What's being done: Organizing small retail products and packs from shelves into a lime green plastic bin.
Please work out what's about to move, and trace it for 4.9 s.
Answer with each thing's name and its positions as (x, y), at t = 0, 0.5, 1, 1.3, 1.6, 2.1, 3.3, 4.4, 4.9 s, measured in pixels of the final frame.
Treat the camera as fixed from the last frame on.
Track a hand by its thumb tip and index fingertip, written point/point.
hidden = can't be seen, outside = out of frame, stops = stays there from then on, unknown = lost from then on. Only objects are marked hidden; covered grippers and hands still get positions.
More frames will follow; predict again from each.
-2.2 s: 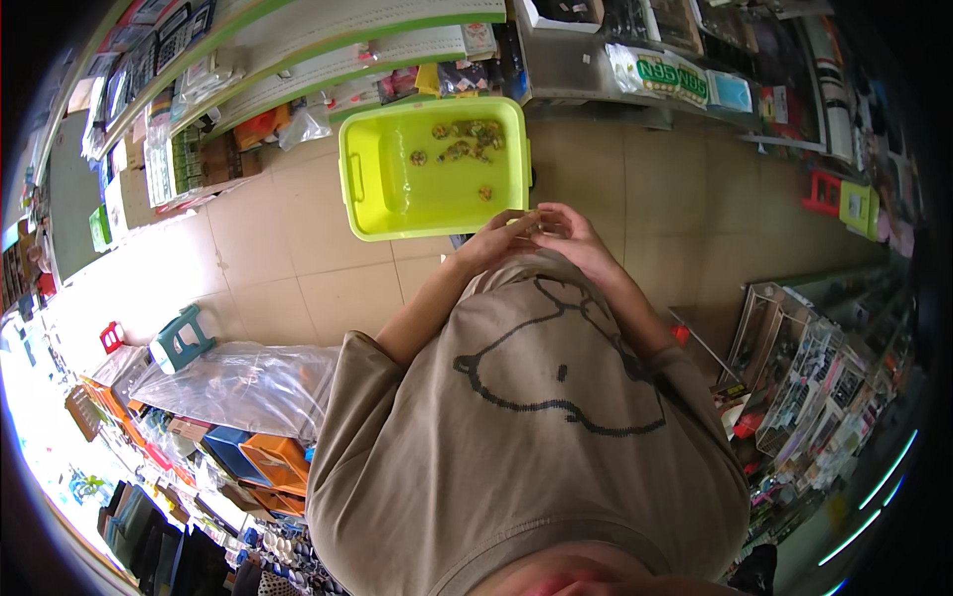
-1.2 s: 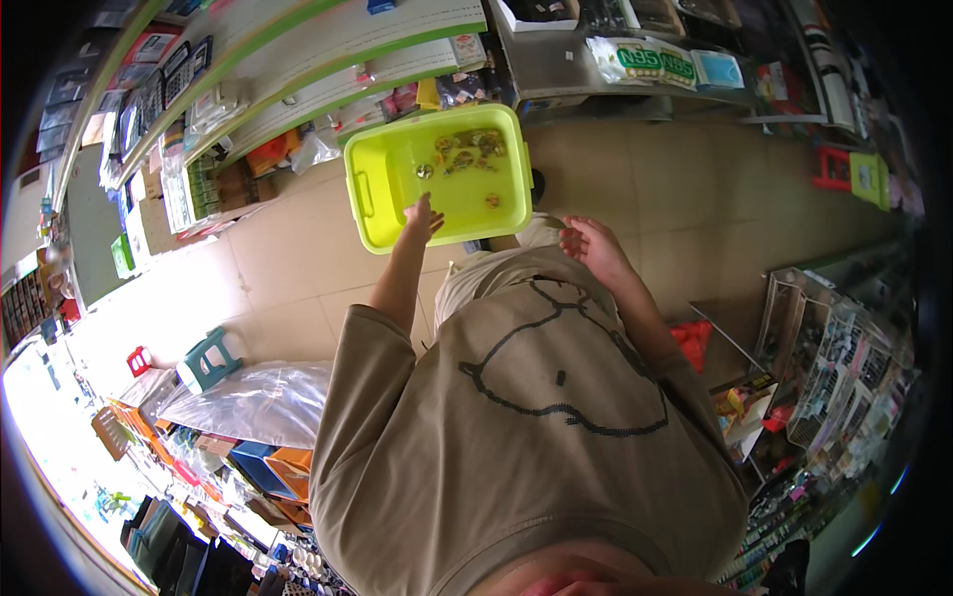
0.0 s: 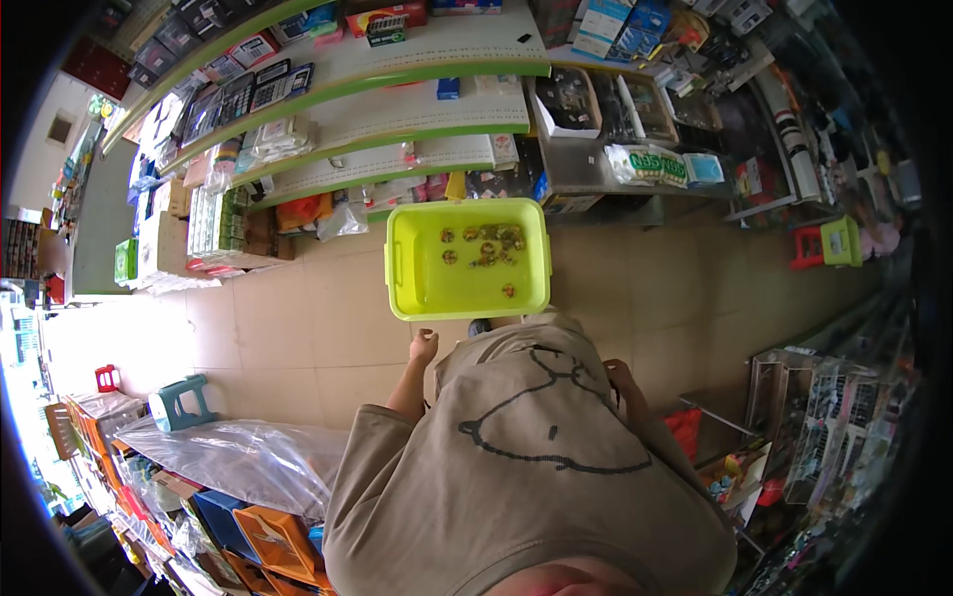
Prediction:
cardboard box of tape rolls: (466, 6) (466, 6) hidden hidden hidden (463, 29) (498, 266) (470, 319) (477, 310)
stack of clear tape rolls: hidden hidden hidden hidden hidden hidden (538, 262) (538, 262) (522, 308)
left hand: (437, 336)/(430, 334) (432, 382)/(427, 385) (474, 394)/(469, 395) (511, 415)/(511, 416) (518, 412)/(516, 413) (479, 337)/(467, 337) (464, 292)/(468, 272) (432, 340)/(450, 320) (440, 332)/(455, 313)
right hand: (602, 366)/(603, 365) (588, 234)/(586, 229) (490, 20)/(494, 21) (483, 11)/(483, 14) (482, 8)/(480, 13) (492, 7)/(486, 15) (552, 275)/(534, 251) (526, 333)/(507, 305) (530, 323)/(515, 299)

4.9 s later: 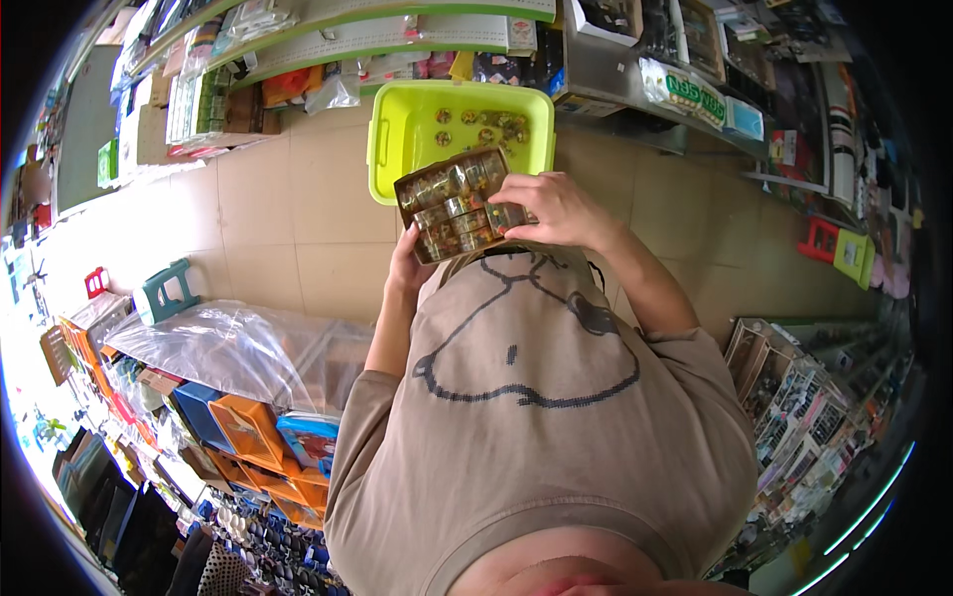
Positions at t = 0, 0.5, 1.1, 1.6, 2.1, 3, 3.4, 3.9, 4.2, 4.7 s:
cardboard box of tape rolls: (459, 204) (453, 204) (425, 208) (382, 232) (381, 241) (404, 207) (403, 215) (438, 206) (455, 212) (456, 210)
stack of clear tape rolls: (506, 216) (495, 212) (517, 153) (527, 164) (534, 166) (534, 157) (480, 139) stops
stack of clear tape rolls: (487, 167) (487, 167) (487, 167) (487, 167) (487, 167) (487, 167) (487, 167) (487, 167) (487, 167) (470, 180)
left hand: (413, 225)/(435, 204) (411, 225)/(431, 203) (377, 233)/(399, 212) (340, 269)/(356, 239) (342, 279)/(358, 251) (353, 240)/(376, 212) (354, 251)/(375, 224) (390, 234)/(410, 213) (407, 231)/(426, 210) (414, 227)/(433, 211)
right hand: (513, 233)/(501, 203) (506, 231)/(494, 202) (538, 169)/(534, 140) (528, 146)/(530, 163) (532, 146)/(534, 164) (548, 149)/(530, 160) (546, 157)/(530, 170) (533, 175)/(533, 167) (495, 202)/(485, 171) (493, 192)/(482, 169)

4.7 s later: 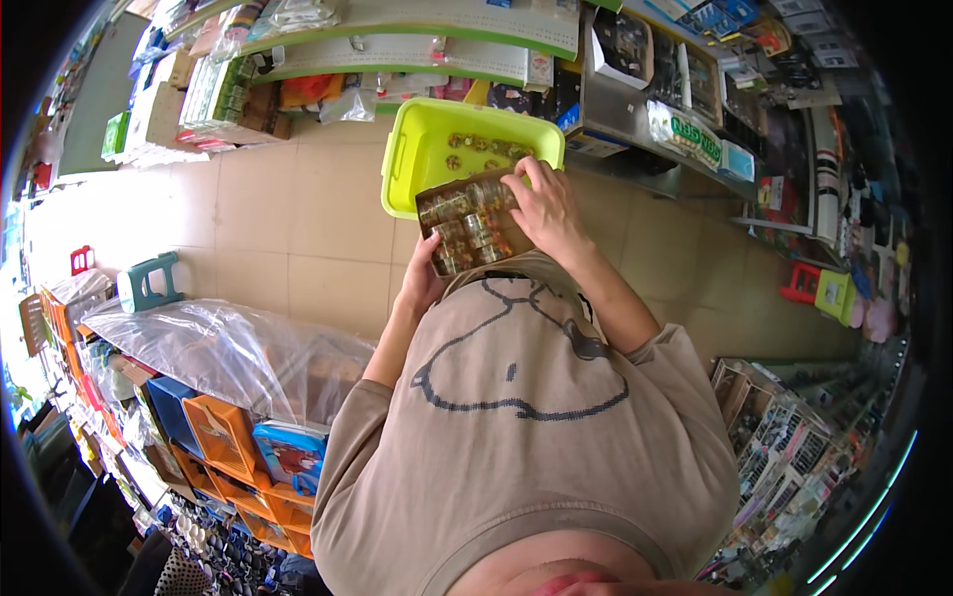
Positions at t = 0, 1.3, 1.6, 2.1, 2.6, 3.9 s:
cardboard box of tape rolls: (475, 222) (424, 222) (441, 215) (468, 221) (445, 216) (540, 219)
stack of clear tape rolls: (499, 191) (514, 171) (514, 171) (514, 171) (514, 171) hidden
stack of clear tape rolls: (469, 198) (469, 198) (469, 198) (485, 188) (551, 151) (549, 161)
left hand: (433, 234)/(451, 222) (383, 244)/(400, 229) (398, 233)/(417, 219) (426, 232)/(447, 222) (404, 236)/(423, 221) (495, 219)/(511, 209)
right hand: (518, 205)/(511, 181) (538, 190)/(529, 192) (543, 187)/(538, 187) (505, 204)/(494, 178) (538, 162)/(552, 144) (613, 246)/(600, 248)

